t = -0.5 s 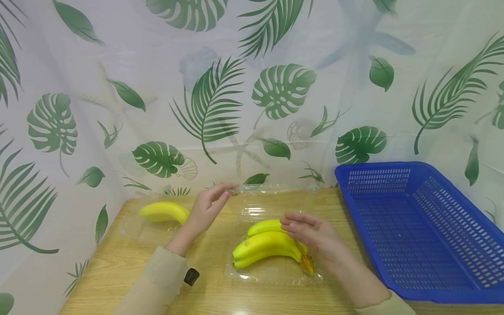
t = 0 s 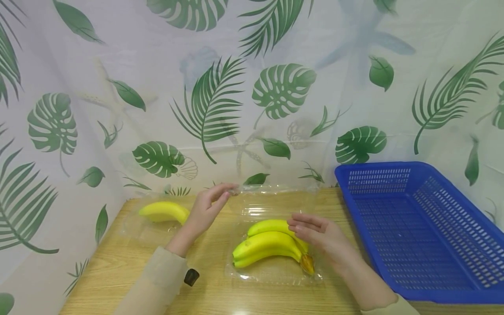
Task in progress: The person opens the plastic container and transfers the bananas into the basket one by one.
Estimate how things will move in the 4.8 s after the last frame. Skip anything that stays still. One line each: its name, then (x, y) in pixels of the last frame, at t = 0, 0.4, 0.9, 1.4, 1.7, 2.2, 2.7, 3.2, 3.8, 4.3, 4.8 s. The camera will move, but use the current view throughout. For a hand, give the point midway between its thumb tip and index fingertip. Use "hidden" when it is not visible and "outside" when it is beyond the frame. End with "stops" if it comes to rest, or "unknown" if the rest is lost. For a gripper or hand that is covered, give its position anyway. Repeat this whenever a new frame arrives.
right hand: (297, 215) (301, 216) (306, 219) (306, 222) (305, 225) (306, 224) (302, 229) (302, 232) (301, 231) stops

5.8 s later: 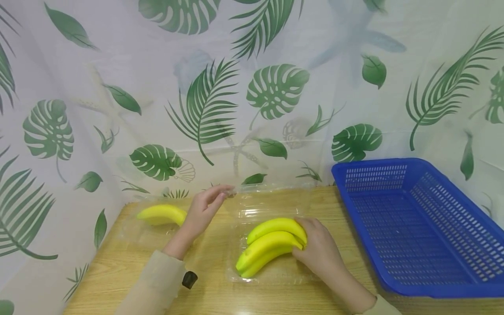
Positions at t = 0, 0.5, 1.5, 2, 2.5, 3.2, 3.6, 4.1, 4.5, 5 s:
bunch of yellow bananas: (271, 242) (272, 242) (276, 238) (279, 233) (287, 229) (300, 223) (312, 218) (330, 211) (347, 207) (366, 201)
right hand: (300, 227) (301, 226) (304, 221) (308, 216) (315, 213) (328, 209) (339, 204) (357, 200) (373, 197) (394, 192)

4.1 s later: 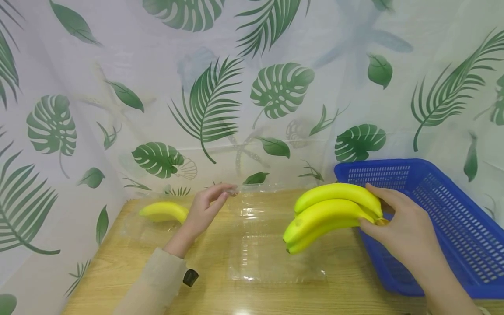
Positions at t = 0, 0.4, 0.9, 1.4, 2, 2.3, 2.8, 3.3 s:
bunch of yellow bananas: (333, 212) (350, 208) (369, 202) (387, 195) (398, 187) (406, 181) (412, 174) (404, 178)
right hand: (360, 201) (376, 198) (398, 193) (415, 188) (431, 181) (438, 176) (445, 168) (430, 173)

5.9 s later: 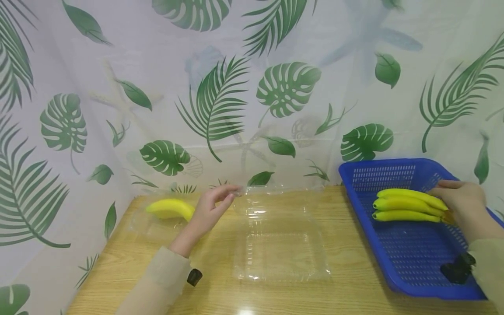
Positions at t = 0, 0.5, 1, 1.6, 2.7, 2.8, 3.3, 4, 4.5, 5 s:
clear plastic clamshell container: (281, 236) (282, 236) (282, 237) (284, 237) (287, 239) (287, 239) (287, 241) (288, 240) (290, 232) (287, 223)
left hand: (247, 189) (248, 190) (247, 191) (249, 192) (250, 201) (250, 202) (252, 205) (255, 211) (258, 223) (259, 220)

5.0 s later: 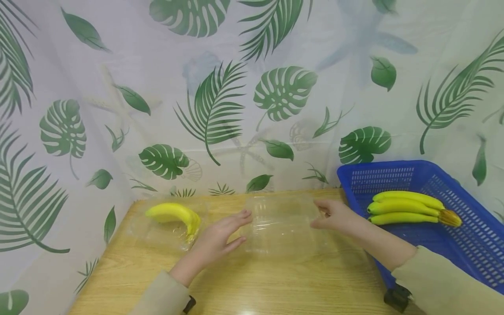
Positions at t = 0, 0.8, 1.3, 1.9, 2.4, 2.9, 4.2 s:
clear plastic clamshell container: (286, 226) (282, 215) (279, 211) (277, 208) (278, 205) (277, 203) (278, 200)
left hand: (258, 223) (257, 215) (258, 210) (259, 206) (260, 204) (255, 199) (220, 192)
right hand: (317, 207) (309, 202) (306, 198) (303, 197) (303, 195) (305, 189) (274, 192)

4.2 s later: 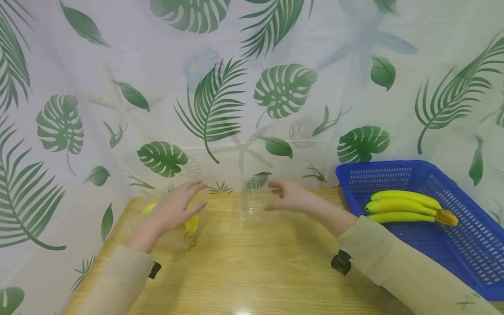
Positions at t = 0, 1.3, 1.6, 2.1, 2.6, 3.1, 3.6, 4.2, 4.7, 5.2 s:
clear plastic clamshell container: (164, 224) (164, 224) (164, 224) (164, 224) (164, 224) (164, 224) (168, 222) (171, 223) (178, 229) (182, 234)
single yellow banana: (175, 213) (175, 213) (175, 213) (175, 213) (175, 213) (175, 213) (175, 209) (178, 211) (182, 217) (184, 222)
left hand: (219, 190) (173, 194) (164, 196) (154, 202) (149, 206) (152, 208) (155, 210) (158, 213) (161, 221) (164, 229)
right hand: (273, 191) (243, 201) (236, 205) (232, 209) (226, 215) (222, 220) (218, 220) (215, 220) (220, 224) (224, 228)

